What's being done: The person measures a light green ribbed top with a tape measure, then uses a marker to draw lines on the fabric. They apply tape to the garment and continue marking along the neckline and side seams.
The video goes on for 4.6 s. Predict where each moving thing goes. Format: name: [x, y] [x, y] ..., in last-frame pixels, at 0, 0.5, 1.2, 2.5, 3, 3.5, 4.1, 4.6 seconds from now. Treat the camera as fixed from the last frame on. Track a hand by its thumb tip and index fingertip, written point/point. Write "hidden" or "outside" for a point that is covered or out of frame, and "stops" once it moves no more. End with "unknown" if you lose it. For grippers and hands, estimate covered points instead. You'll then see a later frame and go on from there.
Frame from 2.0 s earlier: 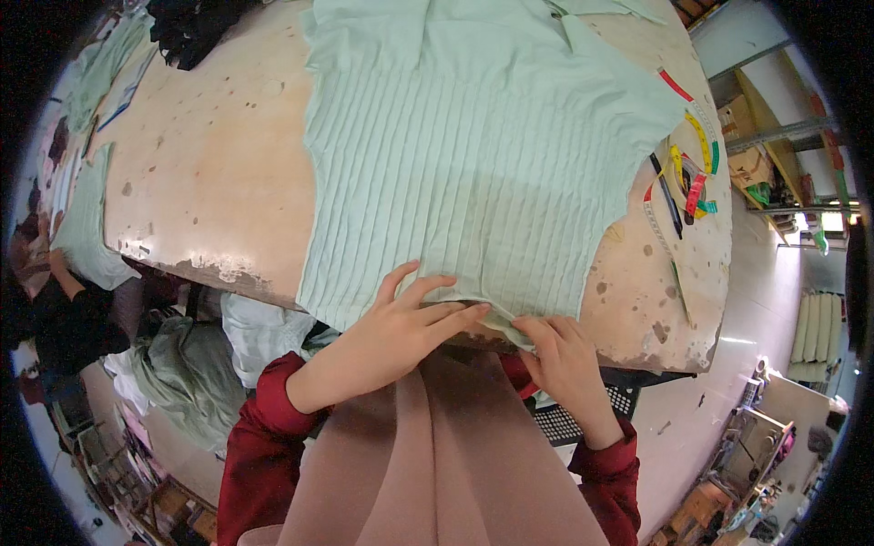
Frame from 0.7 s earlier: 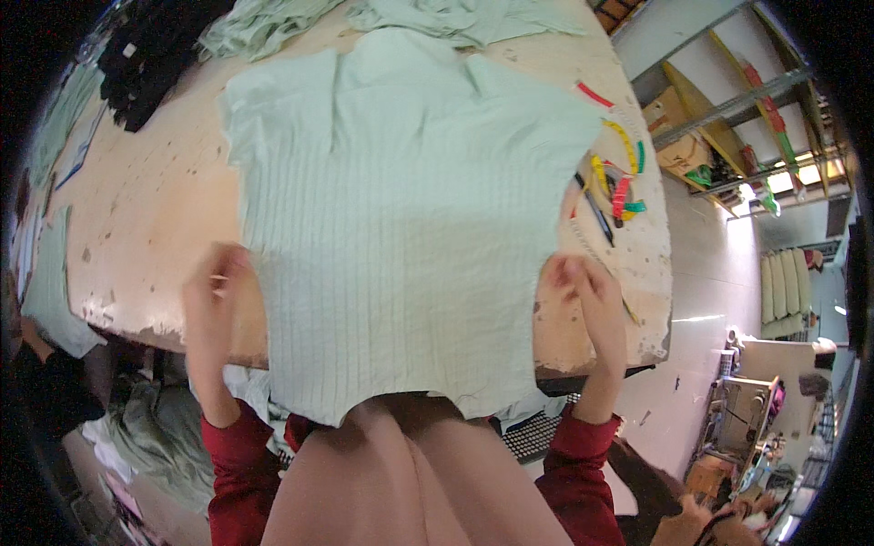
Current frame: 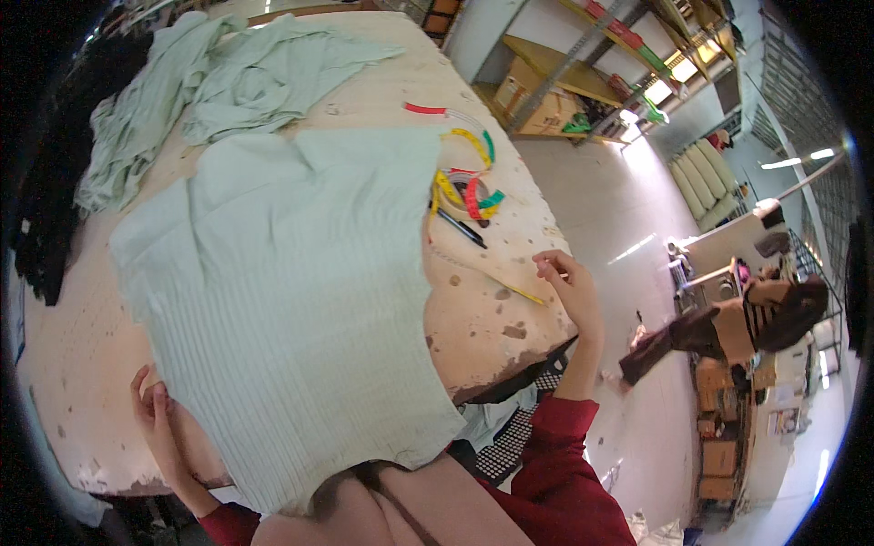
multicolored tape measure: [468, 188] [468, 188] [437, 168] [335, 305] [337, 315] [340, 323] [328, 321] [318, 325]
left hand: [153, 384]/[146, 370] [174, 387]/[160, 370] [178, 388]/[163, 371] [177, 389]/[174, 380] [170, 390]/[167, 382] [170, 395]/[166, 385] stops
right hand: [536, 269]/[534, 261] [527, 203]/[523, 205] [384, 79]/[385, 76] [443, 250]/[434, 245] [433, 281]/[433, 273] [426, 285]/[436, 269] [420, 254]/[418, 263] [404, 259]/[414, 261]

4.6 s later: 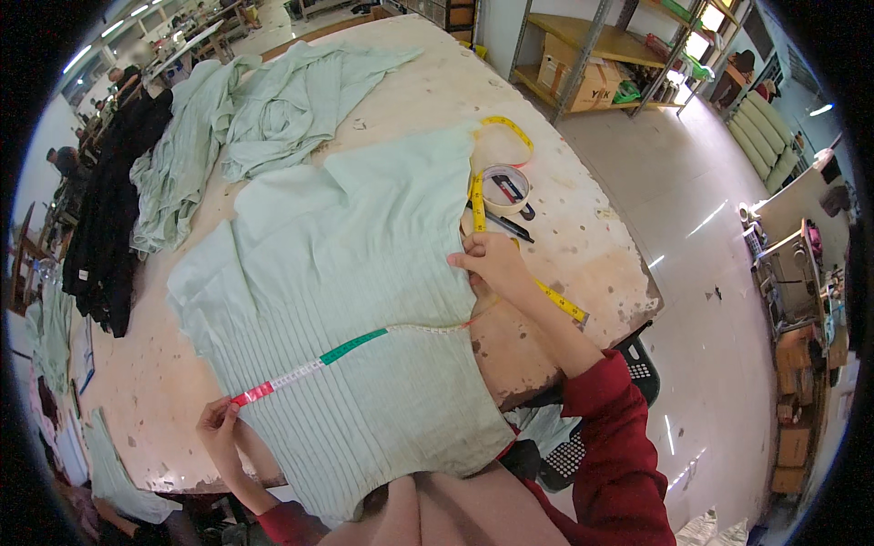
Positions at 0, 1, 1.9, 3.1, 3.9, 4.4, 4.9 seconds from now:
light green ribbed top: [341, 311] [342, 321] [342, 321] [342, 321] [345, 341] [323, 297] [312, 306]
multicolored tape measure: [380, 333] [386, 337] [389, 341] [474, 364] [513, 261] stops
left hand: [232, 405]/[229, 400] [241, 415]/[238, 413] [233, 415]/[231, 408] [370, 422]/[366, 398] [302, 399]/[267, 374] [308, 389]/[303, 373] [360, 443]/[354, 426]
right hand: [451, 262]/[464, 263] [471, 304]/[478, 270] [491, 293]/[488, 287] [414, 408]/[397, 384] [435, 353]/[426, 301] [397, 319]/[381, 284] [387, 416]/[369, 412]

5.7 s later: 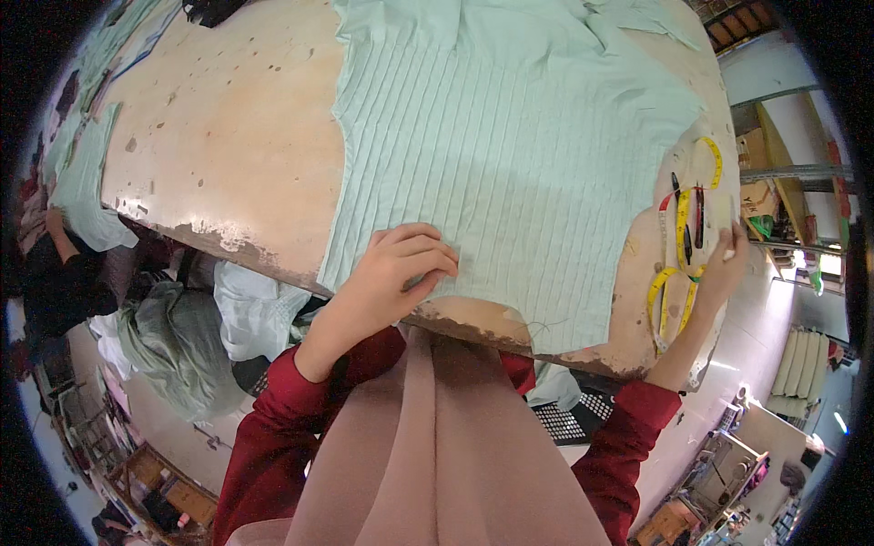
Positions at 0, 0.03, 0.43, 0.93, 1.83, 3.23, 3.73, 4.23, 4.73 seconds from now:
masking tape roll: [735, 235] [737, 237] [622, 254] [599, 243] [599, 243] [550, 317] [546, 298] [573, 323] [569, 324]
left hand: [437, 274]/[450, 265] [436, 277]/[450, 268] [429, 283]/[458, 268] [441, 276]/[442, 237] [433, 281]/[463, 267] [528, 372]/[533, 363] [523, 357]/[535, 340] [554, 385]/[567, 365] [550, 386]/[560, 368]
right hand: [722, 228]/[726, 220] [726, 232]/[729, 223] [650, 258]/[659, 232] [479, 303]/[459, 281] [594, 280]/[595, 259] [561, 295]/[561, 262] [576, 328]/[593, 306] [608, 341]/[617, 356] [601, 340]/[613, 351]

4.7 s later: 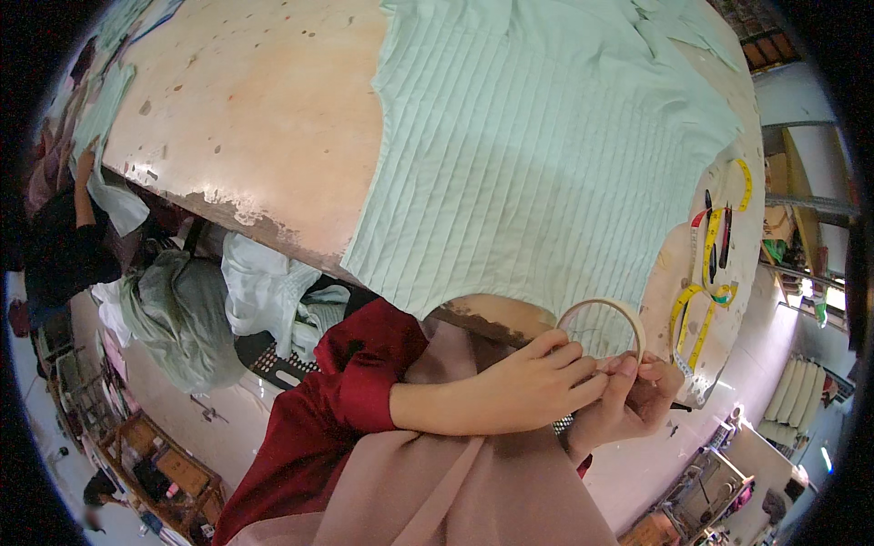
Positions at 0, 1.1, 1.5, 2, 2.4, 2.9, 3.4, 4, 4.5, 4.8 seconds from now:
masking tape roll: [601, 340] [573, 298] [552, 332] [345, 199] [405, 231] [407, 242] [417, 236] [435, 201] stops
black marker pen: [712, 239] [712, 239] [712, 239] [712, 239] [712, 239] [712, 239] [712, 239] [703, 227] [759, 318] [691, 307]
left hand: [571, 399]/[583, 382] [563, 373]/[597, 343] [563, 403]/[580, 399] [408, 271]/[448, 248] [445, 305]/[475, 286] [442, 306]/[481, 281] [451, 304]/[480, 284] [480, 273]/[480, 252] [485, 280]/[474, 249] [484, 276]/[471, 249]
right hand: [628, 359]/[637, 371] [591, 385]/[601, 391] [615, 375]/[623, 374] [524, 285]/[521, 275] [496, 270]/[494, 265] [492, 271]/[495, 223] [489, 239]/[508, 187] [708, 249]/[714, 244] [737, 300]/[743, 298] [666, 287]/[671, 284]

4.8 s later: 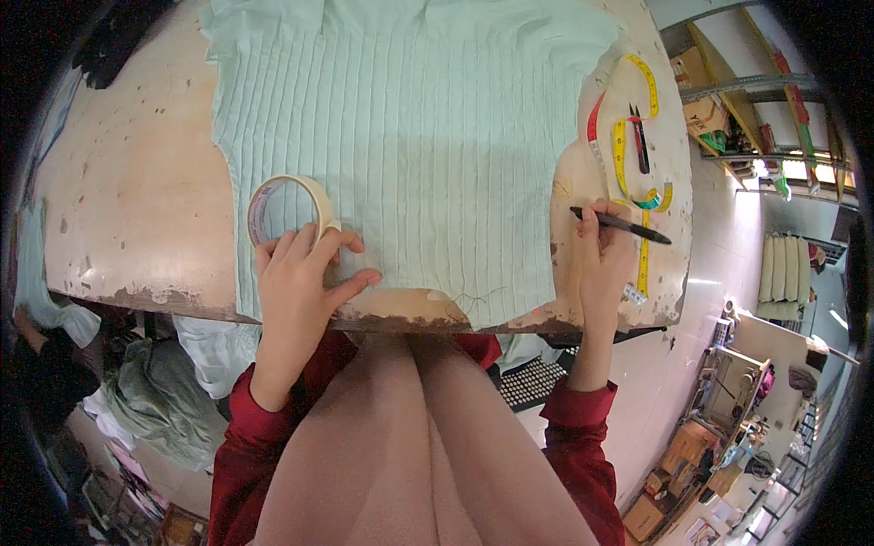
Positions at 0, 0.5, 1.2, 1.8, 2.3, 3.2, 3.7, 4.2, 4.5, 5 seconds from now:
masking tape roll: [291, 218] [291, 220] [294, 255] [298, 254] [302, 252] [376, 212] [382, 202] [474, 343] [477, 320] [674, 214]
black marker pen: [621, 225] [609, 211] [399, 193] [411, 212] [404, 223] [442, 218] [555, 420] [720, 248] [550, 329] [662, 231]
left hand: [372, 274]/[348, 252] [351, 267]/[349, 248] [356, 304]/[373, 269] [358, 307]/[372, 282] [359, 306]/[372, 282] [398, 268]/[400, 224] [441, 259]/[441, 221] [503, 389]/[512, 385] [474, 380]/[541, 343] [246, 216]/[254, 179]
right hand: [585, 214]/[591, 209] [611, 219]/[622, 187] [383, 178]/[361, 180] [361, 246]/[396, 246] [364, 246]/[395, 247] [406, 208]/[408, 190] [481, 326]/[527, 306] [687, 204]/[690, 201] [569, 332]/[576, 252] [660, 234]/[709, 222]

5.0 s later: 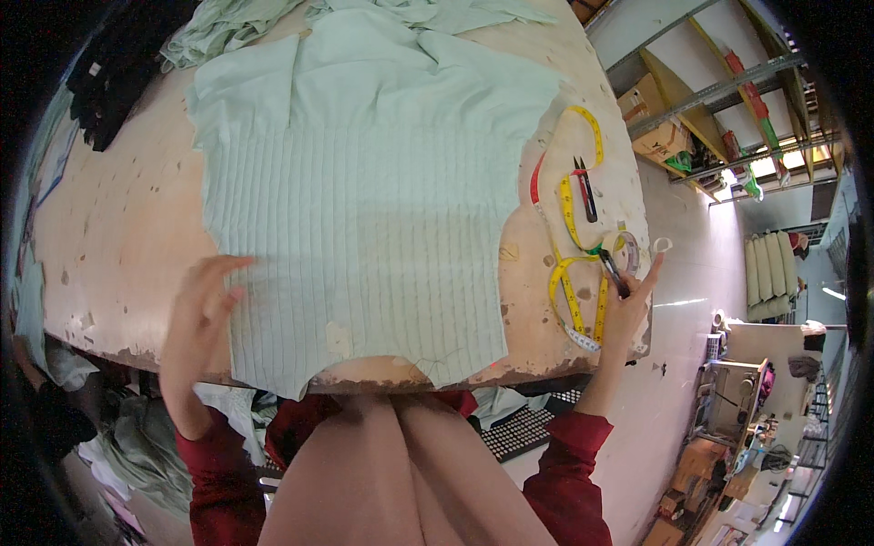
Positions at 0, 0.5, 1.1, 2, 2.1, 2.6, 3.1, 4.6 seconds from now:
light green ribbed top: [366, 191] [360, 191] [334, 273] [329, 268] stops
black marker pen: [613, 273] [495, 183] [468, 197] [415, 110] [388, 130] [372, 176] [384, 171] [442, 160]
left hand: [236, 295]/[241, 263] [201, 201]/[207, 174] [214, 257]/[223, 227] [355, 239]/[365, 192] [381, 255]/[382, 203] [383, 280]/[370, 203] [385, 282]/[380, 241] [375, 282]/[393, 240]
right hand: [615, 274]/[663, 253] [524, 198]/[551, 137] [505, 202]/[518, 138] [401, 157]/[417, 137] [384, 177]/[402, 153] [378, 215]/[395, 175] [389, 188]/[404, 161] [372, 180]/[380, 186]

